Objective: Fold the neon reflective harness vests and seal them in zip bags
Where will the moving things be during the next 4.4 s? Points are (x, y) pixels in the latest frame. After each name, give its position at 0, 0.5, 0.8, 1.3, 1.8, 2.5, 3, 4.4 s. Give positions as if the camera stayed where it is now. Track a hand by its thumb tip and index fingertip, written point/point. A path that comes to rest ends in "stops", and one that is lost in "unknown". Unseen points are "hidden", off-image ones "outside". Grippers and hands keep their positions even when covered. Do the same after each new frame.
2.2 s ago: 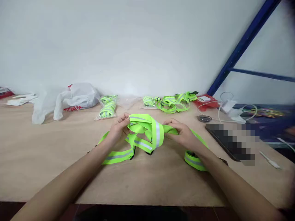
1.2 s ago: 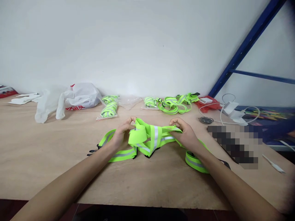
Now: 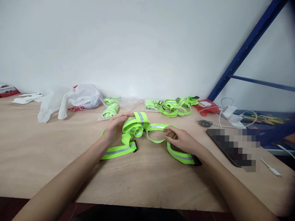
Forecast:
left hand: (128, 117)/(133, 116) (134, 132)/(138, 123) (132, 135)/(133, 121) (116, 117)/(123, 105) (89, 94)/(95, 95) unknown
right hand: (165, 137)/(163, 132) (167, 140)/(169, 142) (166, 139)/(169, 143) (171, 133)/(175, 139) (186, 119)/(192, 126) (191, 120)/(197, 125) (183, 124)/(184, 126) (181, 129)/(178, 124)

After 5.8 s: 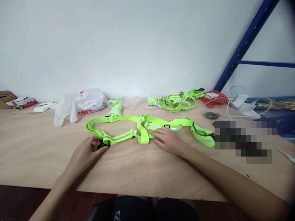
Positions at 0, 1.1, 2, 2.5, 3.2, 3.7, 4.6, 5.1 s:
neon reflective harness vest: (144, 129) (147, 134) (147, 135) (143, 133) (140, 135) (139, 137) (145, 134) (145, 136)
left hand: (107, 145)/(103, 140) (95, 147)/(94, 142) (81, 144)/(76, 137) (69, 146)/(64, 138) (63, 143)/(56, 139) (69, 146)/(64, 138) (139, 139)/(145, 132) (139, 138)/(145, 132)
right hand: (154, 139)/(151, 136) (159, 143)/(153, 140) (157, 148)/(153, 137) (161, 136)/(158, 138) (165, 134)/(160, 131) (164, 131)/(159, 133) (163, 131)/(162, 133) (162, 136)/(157, 132)

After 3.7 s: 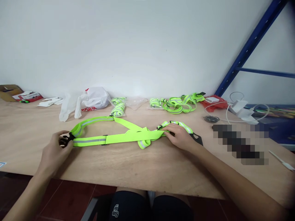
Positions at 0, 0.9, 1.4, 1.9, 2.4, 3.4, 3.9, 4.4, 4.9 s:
neon reflective harness vest: (141, 135) (147, 133) (146, 135) (143, 129) (149, 118) (157, 115) (174, 122) (163, 126) (162, 119)
left hand: (74, 140)/(69, 132) (141, 137)/(147, 131) (140, 136)/(146, 131) (129, 126)/(135, 124) (114, 103)/(121, 102) (90, 70)/(103, 77) (144, 86)/(143, 86) (197, 96)/(169, 62) (153, 94)/(159, 72)
right hand: (165, 131)/(160, 132) (164, 131)/(163, 132) (162, 135)/(158, 132) (173, 133)/(163, 130) (188, 117)/(182, 112) unknown

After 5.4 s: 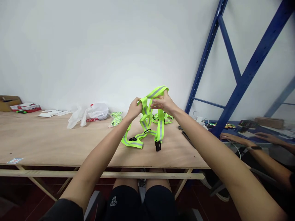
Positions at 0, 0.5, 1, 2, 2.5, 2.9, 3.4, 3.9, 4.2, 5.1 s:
neon reflective harness vest: (147, 118) (142, 120) (141, 130) (138, 127) (135, 128) (132, 125) (129, 131) (140, 134) stops
left hand: (143, 103)/(143, 102) (144, 96)/(142, 100) (144, 108)/(146, 111) (121, 95)/(124, 90) (121, 101)/(124, 97) (113, 98)/(114, 100) (117, 104)/(117, 104) (142, 107)/(139, 109) (150, 112)/(149, 111) (144, 114)/(148, 117)
right hand: (151, 100)/(157, 91) (147, 115)/(147, 112) (153, 114)/(158, 114) (179, 115)/(177, 115) (174, 119)/(177, 119) (173, 123)/(172, 121) (174, 118)/(172, 124) (155, 117)/(154, 125) (150, 118)/(155, 125) (149, 117)/(148, 112)

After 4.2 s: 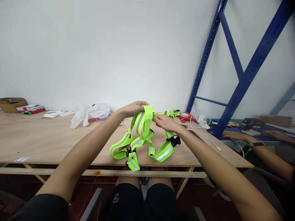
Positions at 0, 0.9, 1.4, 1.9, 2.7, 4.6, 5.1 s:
neon reflective harness vest: (142, 135) (142, 135) (142, 136) (144, 133) (145, 130) (159, 122) (138, 143)
left hand: (150, 111)/(150, 109) (144, 113)/(148, 116) (144, 125)/(146, 124) (138, 112)/(137, 114) (156, 100)/(155, 101) (76, 98)/(75, 96) (87, 124)/(78, 129)
right hand: (150, 117)/(156, 123) (150, 116)/(149, 111) (149, 118)/(147, 113) (161, 116)/(160, 117) (154, 124)/(158, 124) unknown

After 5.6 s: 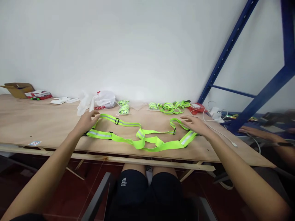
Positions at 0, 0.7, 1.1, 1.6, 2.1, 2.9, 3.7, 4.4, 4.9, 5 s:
neon reflective harness vest: (142, 136) (141, 136) (141, 136) (140, 134) (142, 136) (145, 134) (144, 130) (140, 130) (144, 131) (144, 131)
right hand: (180, 122)/(178, 119) (180, 149)/(178, 141) (158, 131)/(153, 129) (148, 132)/(145, 129) (155, 124)/(151, 120) (174, 126)/(173, 120) (175, 127)/(172, 121) (190, 146)/(190, 136) (200, 149)/(197, 140) (201, 147)/(198, 137)

